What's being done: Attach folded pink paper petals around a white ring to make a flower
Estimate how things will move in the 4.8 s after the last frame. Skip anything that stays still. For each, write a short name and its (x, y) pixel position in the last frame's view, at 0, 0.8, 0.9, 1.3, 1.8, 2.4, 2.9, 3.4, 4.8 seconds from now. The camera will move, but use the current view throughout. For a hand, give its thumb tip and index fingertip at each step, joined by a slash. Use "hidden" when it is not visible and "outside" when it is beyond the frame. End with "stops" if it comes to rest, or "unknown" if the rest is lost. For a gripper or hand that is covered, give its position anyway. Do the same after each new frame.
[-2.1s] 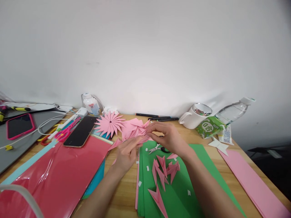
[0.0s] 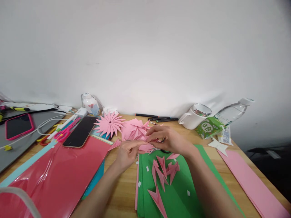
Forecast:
right hand: (151, 143)/(145, 144) (153, 140)/(147, 141) (153, 140)/(147, 141) (154, 140)/(148, 141) (151, 142)/(146, 143) (151, 141)/(145, 143) (152, 140)/(146, 143) (152, 140)/(147, 143) (150, 144)/(151, 148)

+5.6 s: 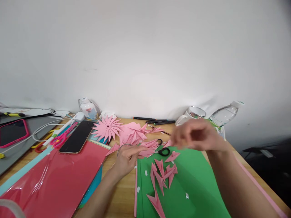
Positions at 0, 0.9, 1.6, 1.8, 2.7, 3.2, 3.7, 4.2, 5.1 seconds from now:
partly assembled pink paper flower: hidden (144, 145) (145, 145) (145, 145) (143, 142) (146, 144) (140, 135) (140, 131) (133, 137)
right hand: (184, 149)/(185, 149) (146, 143)/(142, 136) (144, 143)/(142, 132) (143, 144)/(143, 134) (142, 142)/(146, 138) (140, 145)/(143, 137) (142, 141)/(139, 136) (141, 138)/(144, 139) (138, 146)/(143, 142)

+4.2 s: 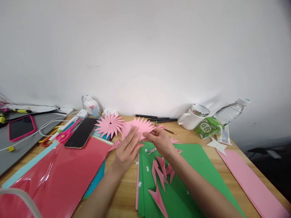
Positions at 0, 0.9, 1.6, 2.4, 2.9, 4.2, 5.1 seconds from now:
partly assembled pink paper flower: (141, 128) (135, 133) (129, 132) (128, 131) (128, 131) (131, 132) (131, 132)
folded pink paper petal: (154, 173) (154, 173) (155, 175) (147, 128) (143, 132) (142, 131) hidden
folded pink paper petal: (161, 177) (161, 177) (162, 178) (143, 150) stops
left hand: (139, 144)/(140, 135) (144, 143)/(140, 136) (137, 136)/(135, 135) (136, 136)/(134, 137) (137, 136)/(135, 134) (140, 138)/(138, 135) (140, 138)/(137, 136)
right hand: (143, 134)/(146, 135) (139, 142)/(145, 139) (157, 165)/(152, 163) (152, 128)/(151, 127) (140, 143)/(143, 135) (139, 140)/(143, 134) (138, 141)/(143, 136)

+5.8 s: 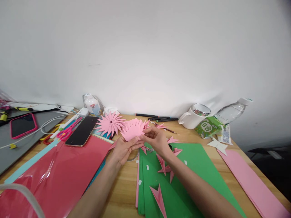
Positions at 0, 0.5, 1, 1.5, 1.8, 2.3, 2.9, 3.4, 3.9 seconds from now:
left hand: (141, 137)/(139, 132) (140, 138)/(137, 136) (139, 137)/(137, 136) (141, 137)/(138, 134) (141, 136)/(139, 135) (143, 138)/(140, 134) (143, 140)/(143, 137) stops
right hand: (139, 139)/(144, 134) (138, 140)/(144, 136) (139, 138)/(143, 137) (139, 137)/(143, 137) (139, 137)/(144, 137) (140, 135)/(146, 137) (140, 134)/(148, 137) stops

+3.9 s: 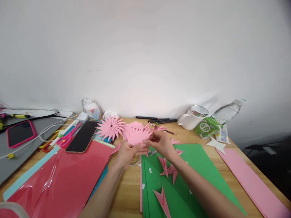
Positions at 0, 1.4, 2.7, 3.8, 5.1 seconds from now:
partly assembled pink paper flower: (138, 136) (128, 130) (132, 130) (136, 130) (135, 131)
folded pink paper petal: (164, 165) (164, 165) (148, 127) (148, 129) hidden
left hand: (147, 145)/(146, 140) (138, 135)/(138, 137) (141, 135)/(139, 132) (143, 135)/(142, 132) (144, 136)/(141, 132)
right hand: (142, 142)/(149, 143) (161, 176)/(157, 174) (144, 136)/(147, 130) (142, 137)/(146, 133) (142, 136)/(145, 136)

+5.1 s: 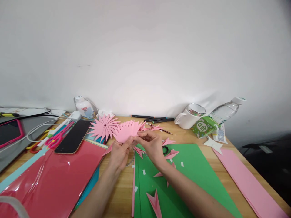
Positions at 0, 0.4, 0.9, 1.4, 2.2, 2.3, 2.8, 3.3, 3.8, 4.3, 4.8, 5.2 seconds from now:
left hand: (136, 137)/(134, 133) (138, 138)/(137, 133) (140, 140)/(139, 136) (139, 139)/(137, 136) (139, 139)/(138, 135) (140, 140)/(139, 136) (139, 139)/(138, 135) (139, 139)/(140, 137) (136, 137)/(137, 135) (135, 136)/(136, 136) unknown
right hand: (135, 137)/(138, 137) (140, 130)/(143, 130) (140, 131)/(145, 134) (141, 130)/(143, 134) (142, 129)/(145, 134) (141, 129)/(145, 134) (139, 134)/(143, 134) (135, 139)/(141, 137) (135, 139)/(139, 137) stops

